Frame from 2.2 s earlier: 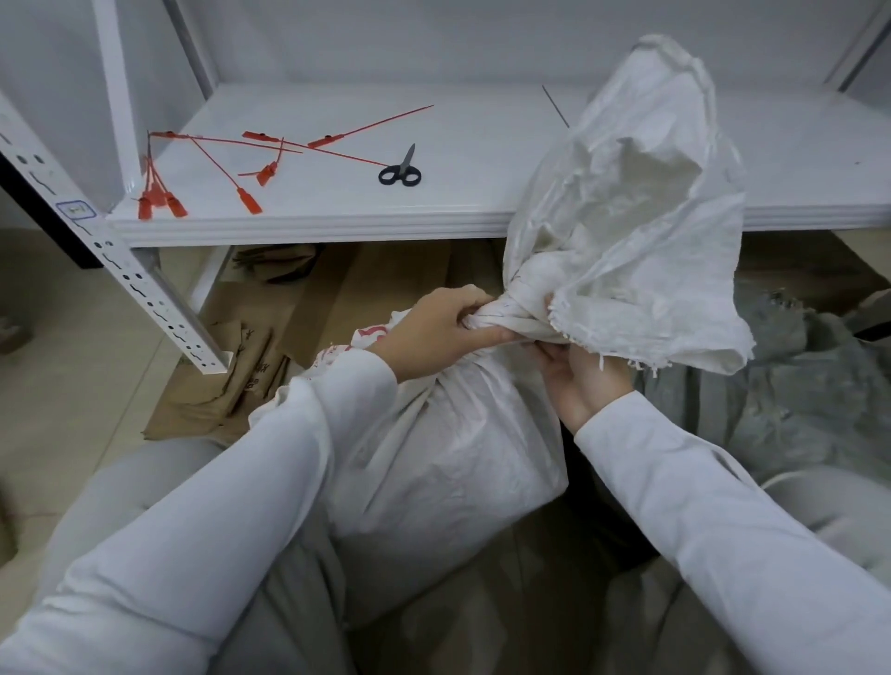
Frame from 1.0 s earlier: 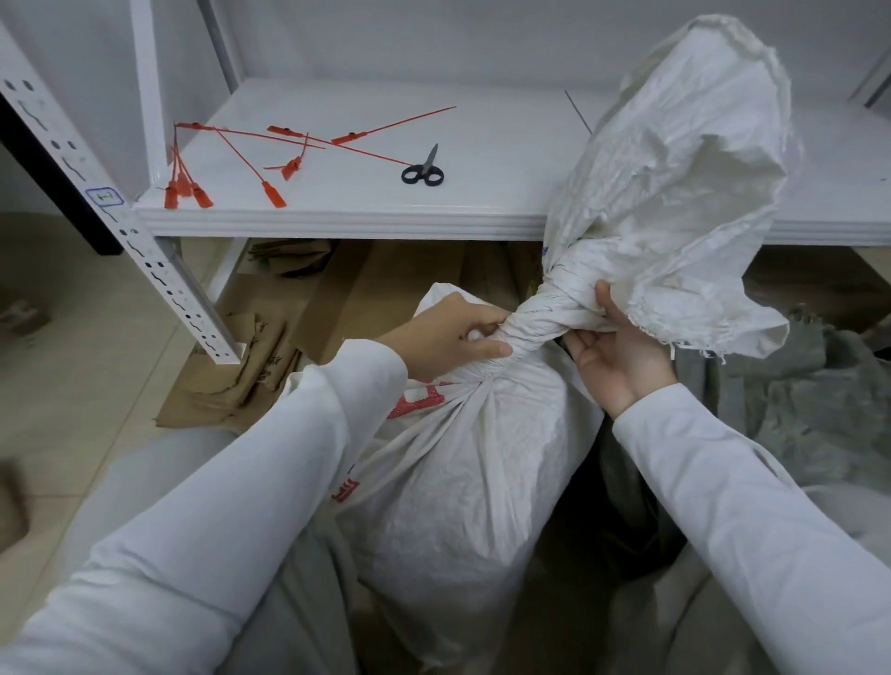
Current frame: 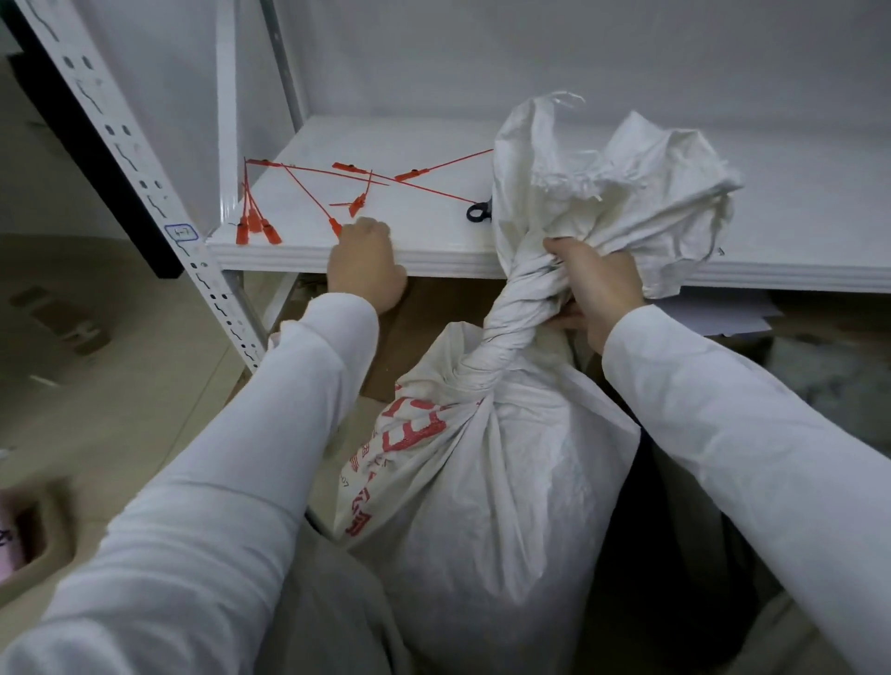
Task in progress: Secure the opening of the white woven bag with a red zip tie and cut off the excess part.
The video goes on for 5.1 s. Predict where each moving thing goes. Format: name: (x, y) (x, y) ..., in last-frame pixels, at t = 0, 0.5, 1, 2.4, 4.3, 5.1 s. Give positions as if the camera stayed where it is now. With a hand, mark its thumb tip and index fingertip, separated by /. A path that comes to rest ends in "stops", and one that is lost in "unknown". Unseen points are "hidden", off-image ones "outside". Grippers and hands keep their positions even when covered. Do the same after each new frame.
white woven bag: (501, 411) (487, 404) (485, 407) (510, 423) (540, 439) (534, 435)
red zip tie: (322, 209) (324, 198) (348, 196) (430, 204) (472, 288) (553, 324)
left hand: (395, 262)/(385, 233) (363, 253)/(364, 226) (366, 257)/(368, 246) (404, 227)/(395, 228) (423, 227)/(436, 228) (578, 344)/(514, 325)
right hand: (542, 229)/(559, 247) (522, 240)/(541, 257) (523, 244)/(547, 257) (552, 260)/(564, 273) (620, 319)/(616, 316) (586, 299)/(583, 297)

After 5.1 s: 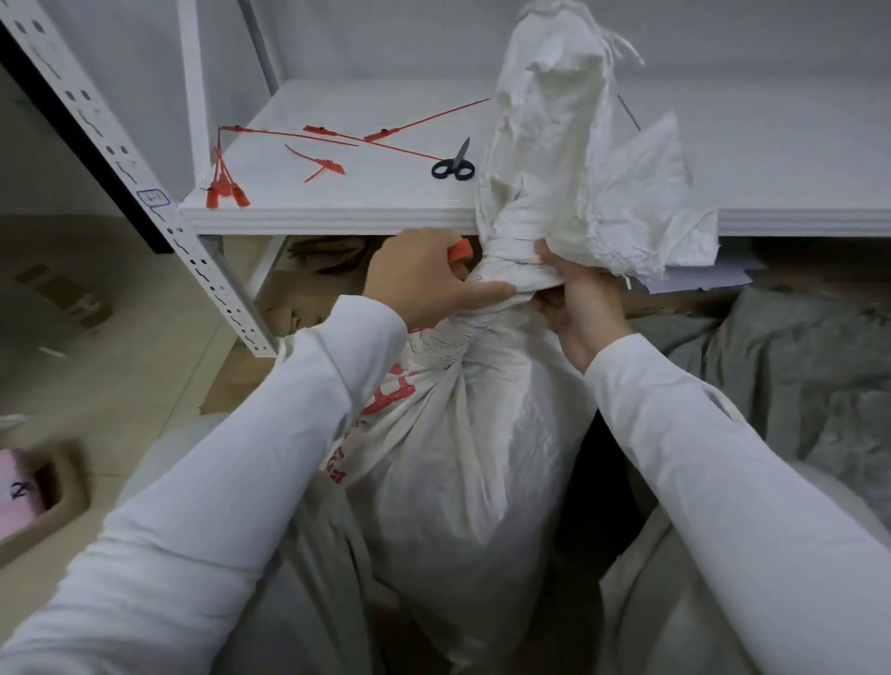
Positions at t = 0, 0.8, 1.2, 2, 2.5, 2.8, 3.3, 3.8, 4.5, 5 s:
white woven bag: (480, 376) (471, 371) (458, 370) (454, 370) (457, 368) (457, 371) (460, 366) (460, 367) (452, 363) (451, 363)
red zip tie: (466, 257) (360, 215) (288, 226) (421, 248) (422, 294) (421, 302) (432, 303) (483, 314) (468, 304) (469, 311)
left hand: (512, 285)/(460, 272) (397, 210)/(415, 198) (252, 153)/(248, 162) (381, 202)/(405, 214) (416, 291)/(432, 287) (410, 295)/(431, 306) (473, 327)/(453, 315) (473, 321)/(410, 313) (465, 303)/(408, 308) (459, 293)/(407, 303)
right hand: (529, 244)/(531, 245) (525, 253)/(528, 254) (513, 245)/(522, 247) (508, 248)/(519, 245) (510, 241)/(520, 241) (512, 242)/(523, 240) (511, 245)/(523, 238) (503, 252)/(504, 262) (472, 303)/(493, 326) (506, 332)/(507, 340)

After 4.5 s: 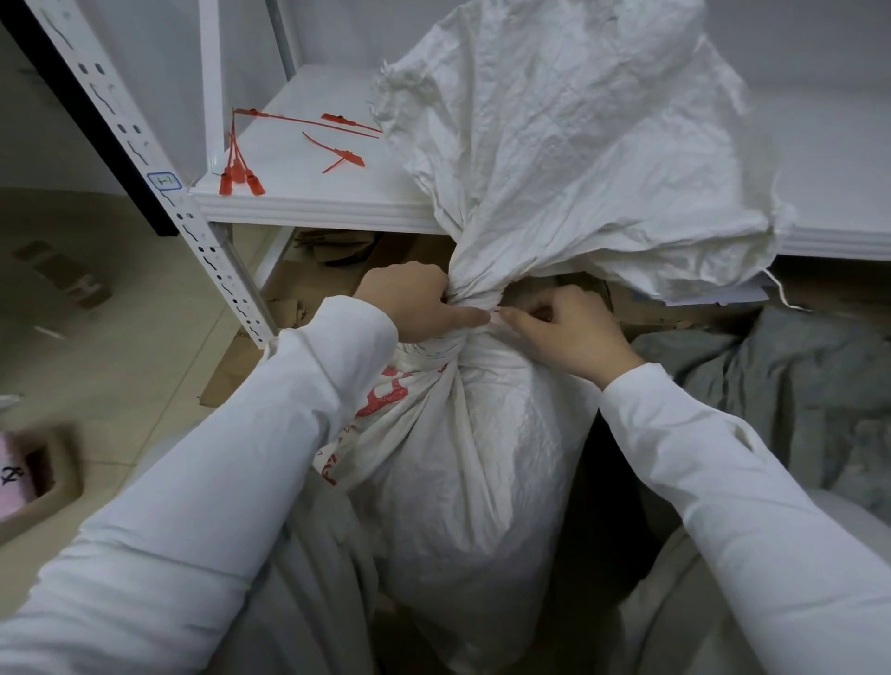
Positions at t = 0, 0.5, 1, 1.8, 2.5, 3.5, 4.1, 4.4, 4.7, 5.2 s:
red zip tie: (493, 312) (493, 319) (495, 312) (500, 316) (454, 307) (503, 320) (471, 340) (475, 308) (483, 302) (460, 310)
left hand: (490, 311)/(430, 312) (484, 300)/(429, 308) (482, 295)/(420, 304) (501, 303)/(441, 307) (476, 330)/(458, 323) (468, 280)/(419, 297) (479, 286)/(431, 305) (456, 305)/(459, 304) (474, 310)/(465, 316) (434, 293)/(436, 304)
right hand: (498, 311)/(517, 336) (530, 343)/(531, 351) (538, 332)/(519, 330) (499, 336)/(501, 327) (514, 315)/(527, 330) (555, 331)/(522, 335) (471, 345)/(472, 339) (472, 326)/(468, 312) (478, 318)/(476, 316) (471, 324)/(478, 328)

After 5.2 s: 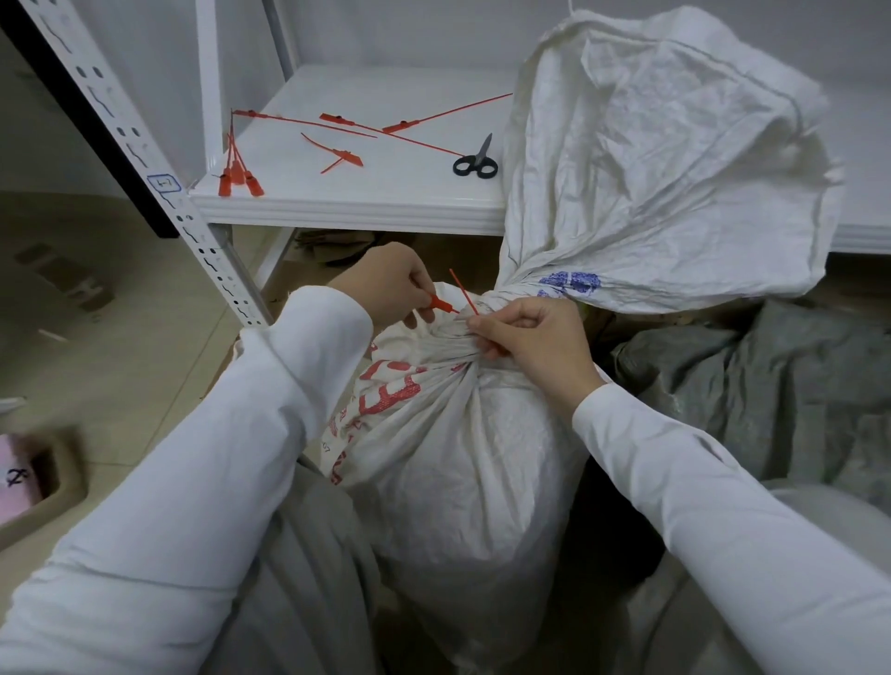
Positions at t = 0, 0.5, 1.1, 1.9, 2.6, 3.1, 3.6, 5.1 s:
red zip tie: (459, 309) (463, 317) (455, 312) (460, 312) (466, 314) (471, 314) (470, 316) (481, 339)
left hand: (434, 292)/(436, 302) (448, 326)/(458, 320) (425, 313)/(450, 306) (433, 318)/(460, 306) (445, 320)/(464, 307) (461, 308)/(471, 305) (477, 298)/(478, 312) (477, 335)/(464, 347)
right hand: (470, 323)/(477, 327) (474, 323)/(481, 327) (472, 316)/(488, 337) (478, 327)/(503, 344) (481, 328)/(500, 342) (479, 324)/(489, 335) (480, 326)/(481, 328) (458, 350)/(486, 345)

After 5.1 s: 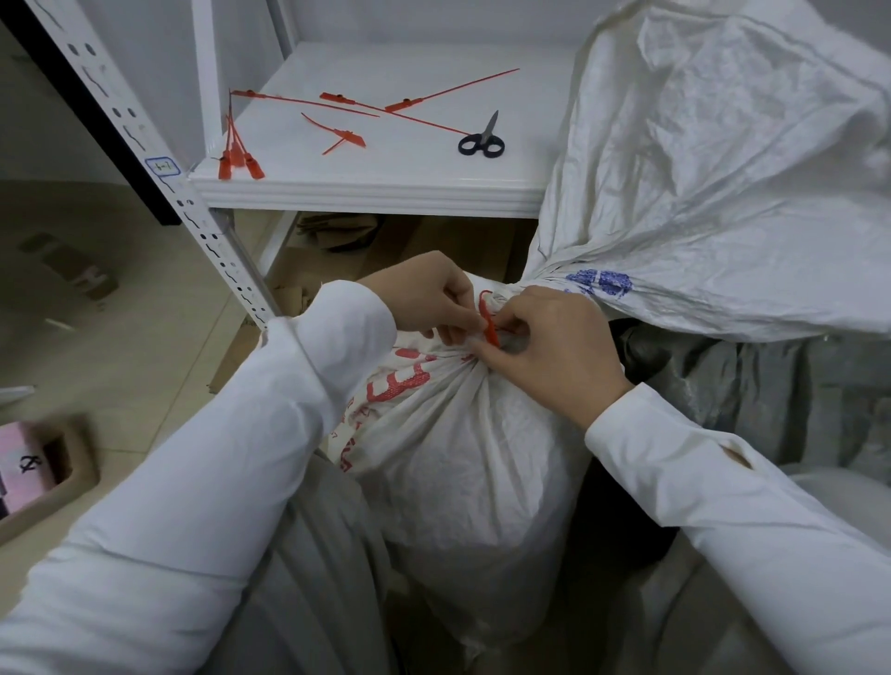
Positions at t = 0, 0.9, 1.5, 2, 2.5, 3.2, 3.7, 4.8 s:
white woven bag: (484, 383) (499, 380) (486, 380) (497, 380) (491, 380) (499, 368) stops
red zip tie: (489, 323) (508, 326) (500, 323) (515, 319) (503, 330) (503, 305) (509, 324) (496, 324)
left hand: (485, 318)/(471, 331) (501, 326)/(471, 339) (496, 317)/(472, 340) (515, 330)/(481, 355) (500, 330)/(480, 365) (514, 314)/(478, 327) (507, 306)/(477, 291) (512, 302)/(455, 270)
right hand: (465, 334)/(494, 329) (510, 334)/(523, 348) (500, 331)/(514, 340) (518, 330)/(523, 327) (501, 333)/(512, 340) (508, 315)/(514, 321) (521, 278)/(524, 302) (505, 320)/(514, 319)

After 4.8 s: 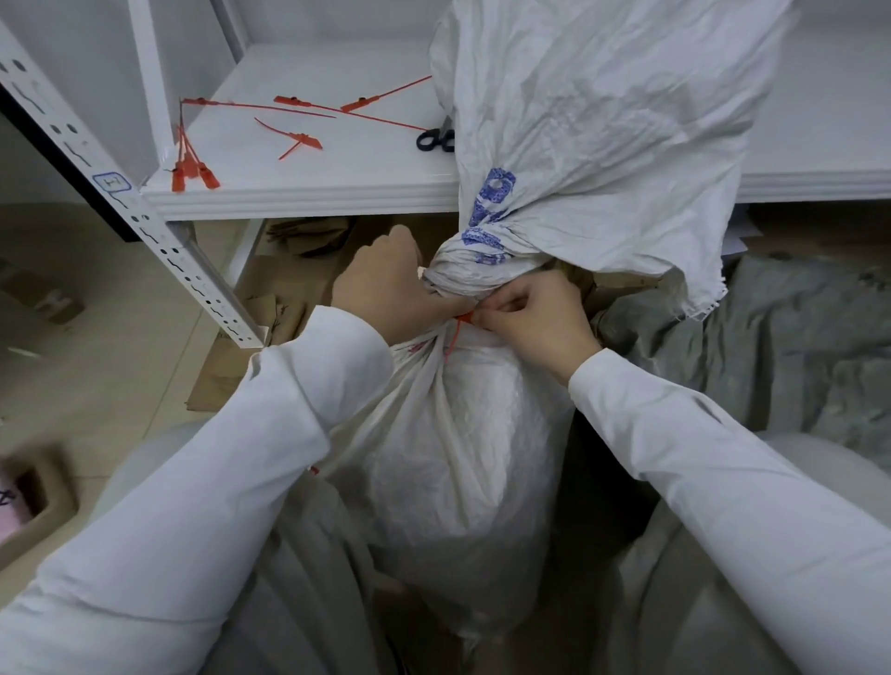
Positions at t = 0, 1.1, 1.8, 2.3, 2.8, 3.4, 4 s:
red zip tie: (462, 319) (469, 325) (471, 311) (450, 305) stops
black-handled scissors: (439, 136) (439, 136) (439, 136) (439, 136) (425, 143) (410, 151) (367, 121)
left hand: (475, 295)/(417, 268) (481, 302)/(465, 337) (474, 329)/(467, 314) (374, 206)/(385, 235) (312, 160)/(324, 165) (328, 170)/(338, 172) (306, 168)/(335, 202)
right hand: (470, 314)/(480, 312) (477, 300)/(484, 300) (491, 298)/(483, 290) (427, 206)/(405, 205) (399, 137)/(405, 142) (418, 157)/(423, 152) (383, 136)/(358, 93)

